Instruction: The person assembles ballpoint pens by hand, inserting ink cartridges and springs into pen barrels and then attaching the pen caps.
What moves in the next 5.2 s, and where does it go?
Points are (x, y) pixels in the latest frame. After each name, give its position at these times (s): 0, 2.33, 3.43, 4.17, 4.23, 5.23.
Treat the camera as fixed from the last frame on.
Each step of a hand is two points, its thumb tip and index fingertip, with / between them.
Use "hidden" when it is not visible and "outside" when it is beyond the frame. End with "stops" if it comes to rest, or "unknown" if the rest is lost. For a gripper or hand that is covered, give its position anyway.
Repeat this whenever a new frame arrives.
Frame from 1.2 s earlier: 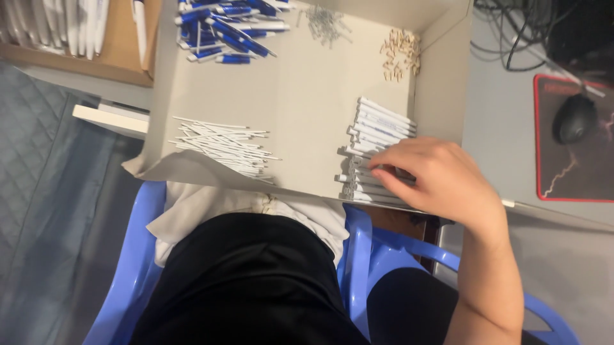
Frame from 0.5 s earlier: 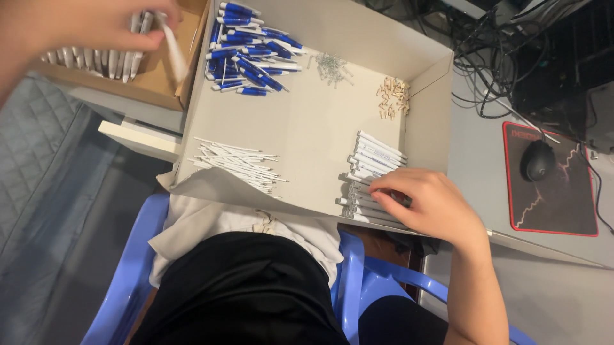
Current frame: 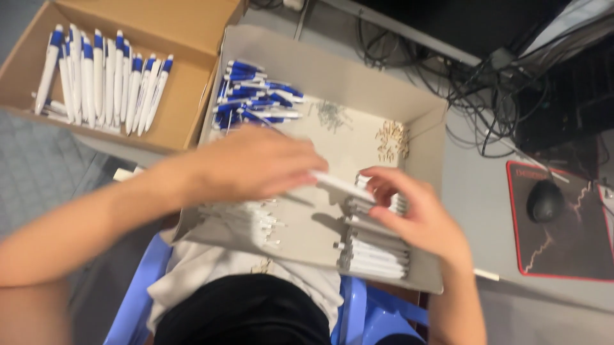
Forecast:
white ballpoint pen barrel: (336, 184) (336, 214) (347, 198) (341, 199) (341, 200) (333, 205)
left hand: (313, 178)/(325, 173) (293, 226)/(294, 213) (287, 168)/(282, 144) (277, 173)/(291, 128) (289, 198)/(312, 160) (301, 194)/(278, 208)
right hand: (368, 211)/(362, 178) (364, 214)/(366, 222) (374, 201)/(373, 219) (369, 202)/(367, 218) (368, 202)/(367, 220) (358, 210)/(356, 213)

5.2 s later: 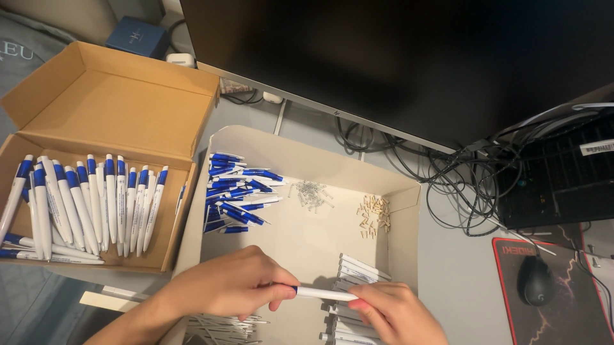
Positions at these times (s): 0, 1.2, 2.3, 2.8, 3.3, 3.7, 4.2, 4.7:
white ballpoint pen barrel: (326, 294) (331, 287) (331, 287) (336, 269) (331, 269) (333, 269) (340, 271) (334, 276)
left hand: (290, 291)/(264, 310) (303, 293)/(282, 287) (302, 278)/(265, 295) (297, 282)/(306, 258) (290, 269)/(296, 267) (293, 265)/(301, 254) (288, 302)/(307, 263) (295, 313)/(297, 262)
right hand: (353, 301)/(351, 301) (354, 293)/(352, 298) (356, 288)/(353, 290) (361, 278)/(357, 276) (350, 278)/(346, 273) (355, 282)/(349, 274) (360, 280)/(359, 275) (362, 284)/(366, 277)

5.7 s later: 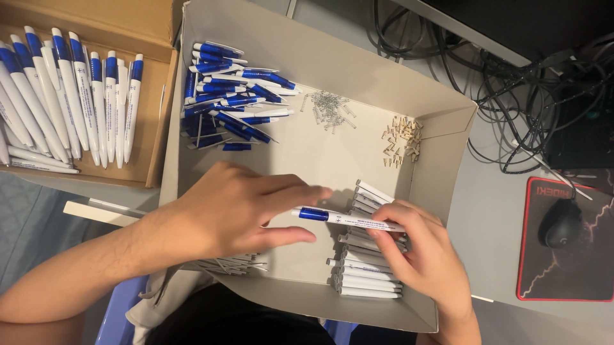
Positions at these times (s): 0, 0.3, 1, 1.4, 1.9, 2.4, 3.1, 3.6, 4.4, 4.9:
white ballpoint pen barrel: (353, 220) (350, 220) (351, 228) (352, 229) (350, 234) (348, 234) (365, 230) (381, 227) (410, 208) (378, 266)
blue pen cap with white clip: hidden hidden hidden hidden hidden hidden (298, 217) (289, 188) (250, 173) (232, 172)
thin white ink cartridge: hidden hidden hidden hidden hidden hidden hidden (327, 206) (319, 187) (302, 192)
small metal spring: hidden hidden hidden hidden hidden hidden hidden hidden (346, 191) (334, 200)
left hand: (315, 242)/(329, 198) (313, 226)/(308, 210) (310, 234)/(317, 219) (309, 226)/(303, 220) (310, 232)/(301, 226) (308, 245)/(306, 229) (305, 218)/(306, 212) (279, 196)/(287, 189) (272, 184)/(276, 183) (247, 181)/(253, 176)
right hand: (375, 228)/(377, 220) (381, 226)/(366, 218) (373, 237)/(360, 219) (368, 235)/(368, 226) (365, 239)/(367, 232) (368, 236)/(356, 230) (370, 233)/(373, 229) (382, 229)/(386, 227) (415, 210)/(414, 206) (384, 271)/(391, 269)

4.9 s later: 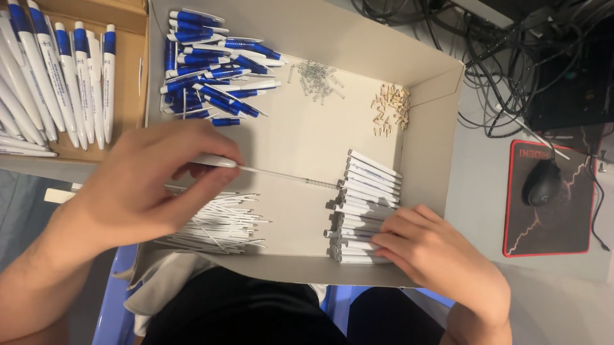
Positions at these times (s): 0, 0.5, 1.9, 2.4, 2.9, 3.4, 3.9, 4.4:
blue pen cap with white clip: (213, 160) (238, 176) (192, 176) (202, 163) (236, 170) (267, 176) (245, 151) hidden
thin white ink cartridge: (288, 176) (298, 192) (240, 186) (236, 220) hidden hidden hidden hidden
small metal spring: (321, 183) (330, 202) hidden hidden hidden hidden hidden hidden
left hand: (229, 168)/(236, 163) (247, 184)/(256, 177) (206, 172)/(210, 168) (187, 171)/(212, 153) (250, 186)/(290, 180) (248, 161)/(252, 169) (234, 141)/(226, 140) (149, 46)/(170, 43)
right hand: (375, 250)/(381, 248) (344, 237)/(346, 199) (264, 210)/(256, 196) (249, 231)/(243, 219) (291, 181)/(265, 182) (293, 184)/(272, 169) (302, 186)/(300, 187) (333, 164)/(336, 168)

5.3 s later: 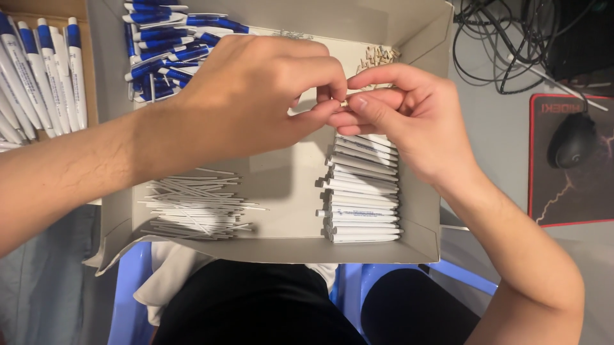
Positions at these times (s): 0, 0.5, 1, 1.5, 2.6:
left hand: (336, 98)/(326, 103) (349, 94)/(343, 106) (338, 38)/(326, 48) (338, 44)/(342, 52) (307, 47)/(323, 44)
right hand: (353, 102)/(347, 86) (360, 98)/(358, 85) (411, 100)/(399, 101) (351, 165)/(355, 156) (356, 159)/(358, 160)

